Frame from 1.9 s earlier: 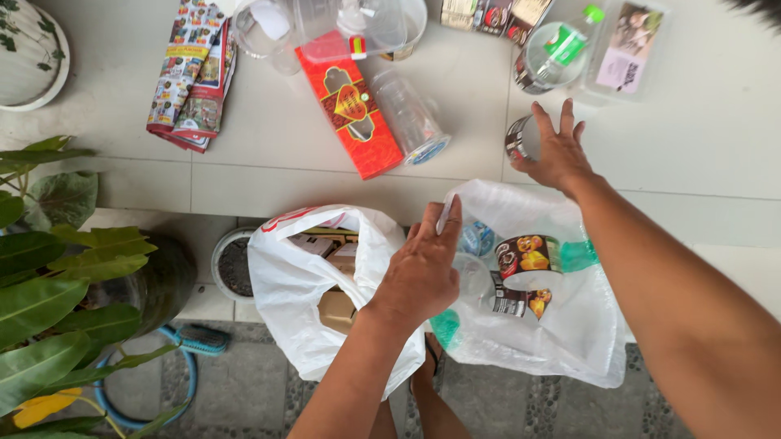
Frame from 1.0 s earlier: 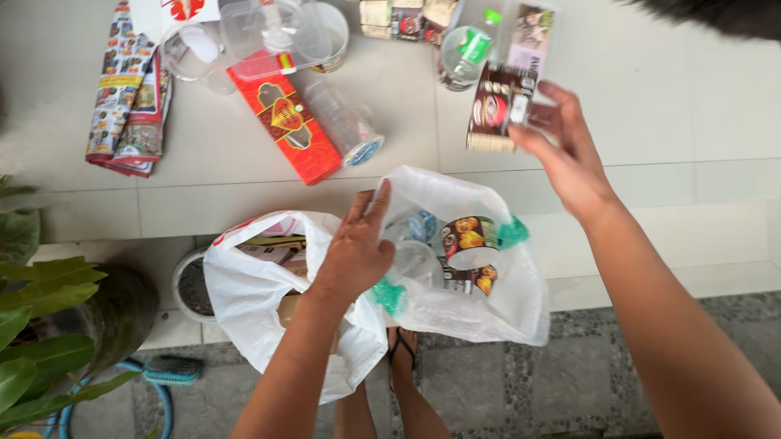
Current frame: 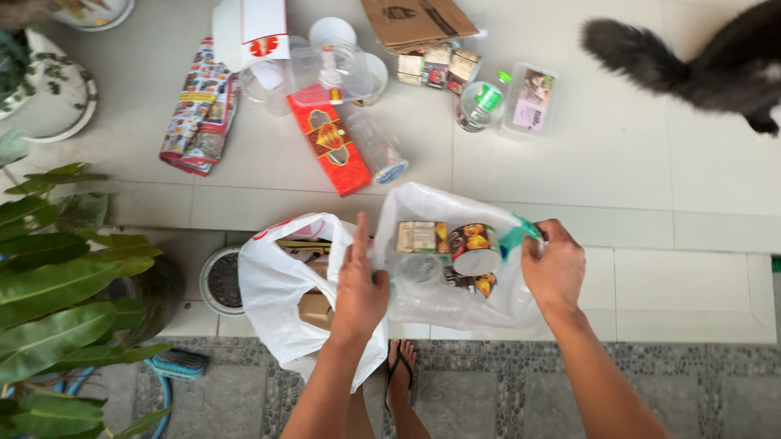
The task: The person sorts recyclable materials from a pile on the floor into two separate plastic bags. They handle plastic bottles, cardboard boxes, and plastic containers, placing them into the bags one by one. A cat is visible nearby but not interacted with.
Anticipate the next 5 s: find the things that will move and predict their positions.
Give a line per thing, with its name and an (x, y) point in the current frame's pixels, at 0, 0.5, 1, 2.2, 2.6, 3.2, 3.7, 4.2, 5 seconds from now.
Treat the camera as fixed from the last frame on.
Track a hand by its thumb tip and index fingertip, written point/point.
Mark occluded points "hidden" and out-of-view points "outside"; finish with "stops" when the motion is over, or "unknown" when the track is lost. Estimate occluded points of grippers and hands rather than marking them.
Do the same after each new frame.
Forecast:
red cardboard box: (328, 139) (328, 139) (330, 139) (323, 170) (312, 218) (271, 254) (295, 251) (288, 251) (302, 264)
white plastic bag with green stripe: (454, 259) (464, 273) stops
white plastic bag with red logo: (307, 295) (306, 295) (323, 307) (292, 279) (291, 288) (288, 288) (291, 285) (293, 284) (316, 283)
left hand: (376, 277)/(357, 217) (335, 317)/(314, 287) (318, 330)/(311, 311) (160, 263)/(215, 254) (150, 262)/(214, 258) (143, 265)/(195, 254) (171, 240)/(208, 233) (194, 242)/(211, 228) (210, 273)/(193, 251)
right hand: (531, 236)/(536, 233) (452, 227)/(469, 189) (341, 196)/(354, 161) (343, 194)/(357, 151) (347, 227)/(344, 188) (288, 285)/(293, 231) (315, 269)/(332, 226) (320, 265)/(316, 236) (380, 242)/(379, 237)

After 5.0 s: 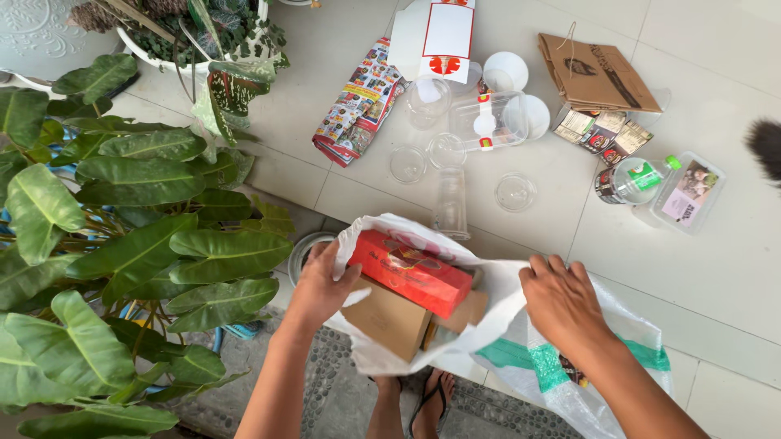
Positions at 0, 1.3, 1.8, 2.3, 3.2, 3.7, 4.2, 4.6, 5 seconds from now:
white plastic bag with red logo: (421, 296) (412, 310) (414, 300) stops
tall clear plastic cup: (450, 202) (450, 202) (450, 202) (462, 204) (480, 214) stops
clear round plastic lid: (408, 165) (408, 165) (408, 165) (408, 165) (432, 159) (451, 156) (529, 172) (613, 308) hidden
clear round plastic lid: (516, 191) (516, 191) (516, 191) (516, 191) (506, 168) (485, 162) (570, 180) (646, 336) (583, 369)
clear round plastic lid: (447, 150) (447, 150) (447, 150) (447, 150) (447, 150) (461, 158) (545, 168) (630, 326) hidden
left hand: (357, 267)/(342, 239) (368, 264)/(331, 221) (431, 230)/(419, 211) (425, 205)/(417, 182) (433, 168)/(430, 159) (448, 154)/(449, 164) (522, 183)/(509, 171) (600, 300)/(564, 281) (512, 358)/(515, 321)
right hand: (536, 295)/(531, 288) (529, 306)/(482, 259) (457, 201)/(479, 187) (461, 233)/(484, 208) (483, 176)/(516, 174) (461, 170)/(476, 159) (556, 205)/(562, 167) (644, 340)/(624, 305) (574, 364)/(582, 355)

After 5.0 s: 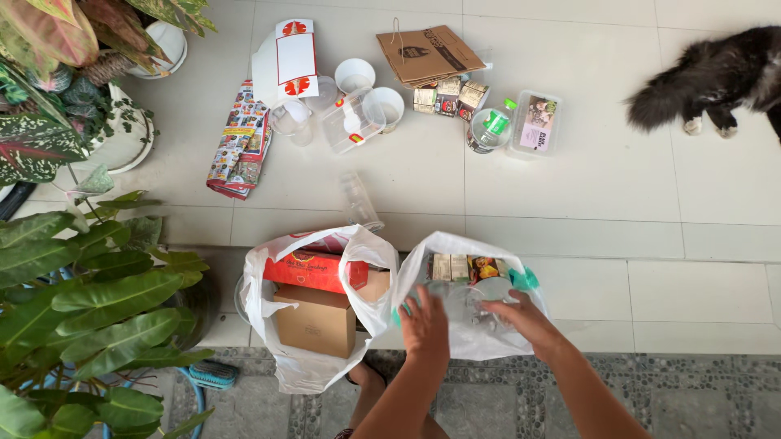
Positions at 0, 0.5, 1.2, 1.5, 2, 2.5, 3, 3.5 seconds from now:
white plastic bag with green stripe: (470, 296) (477, 313) (472, 297) (467, 284) (458, 275) (438, 264) stops
tall clear plastic cup: (360, 200) (360, 200) (360, 200) (360, 200) (360, 200) (333, 195) (354, 205) (328, 205)
left hand: (437, 320)/(431, 285) (429, 362)/(409, 335) (428, 254)/(448, 219) (415, 250)/(436, 212) (408, 263)/(417, 228) (346, 220)/(343, 204) (360, 216)/(337, 212) (343, 197)/(323, 225)
right hand: (485, 304)/(511, 295) (493, 340)/(497, 319) (508, 356)/(539, 300) (507, 336)/(539, 276) (485, 313)/(515, 261) (367, 214)/(369, 202) (359, 240)/(377, 223) (339, 232)/(359, 185)

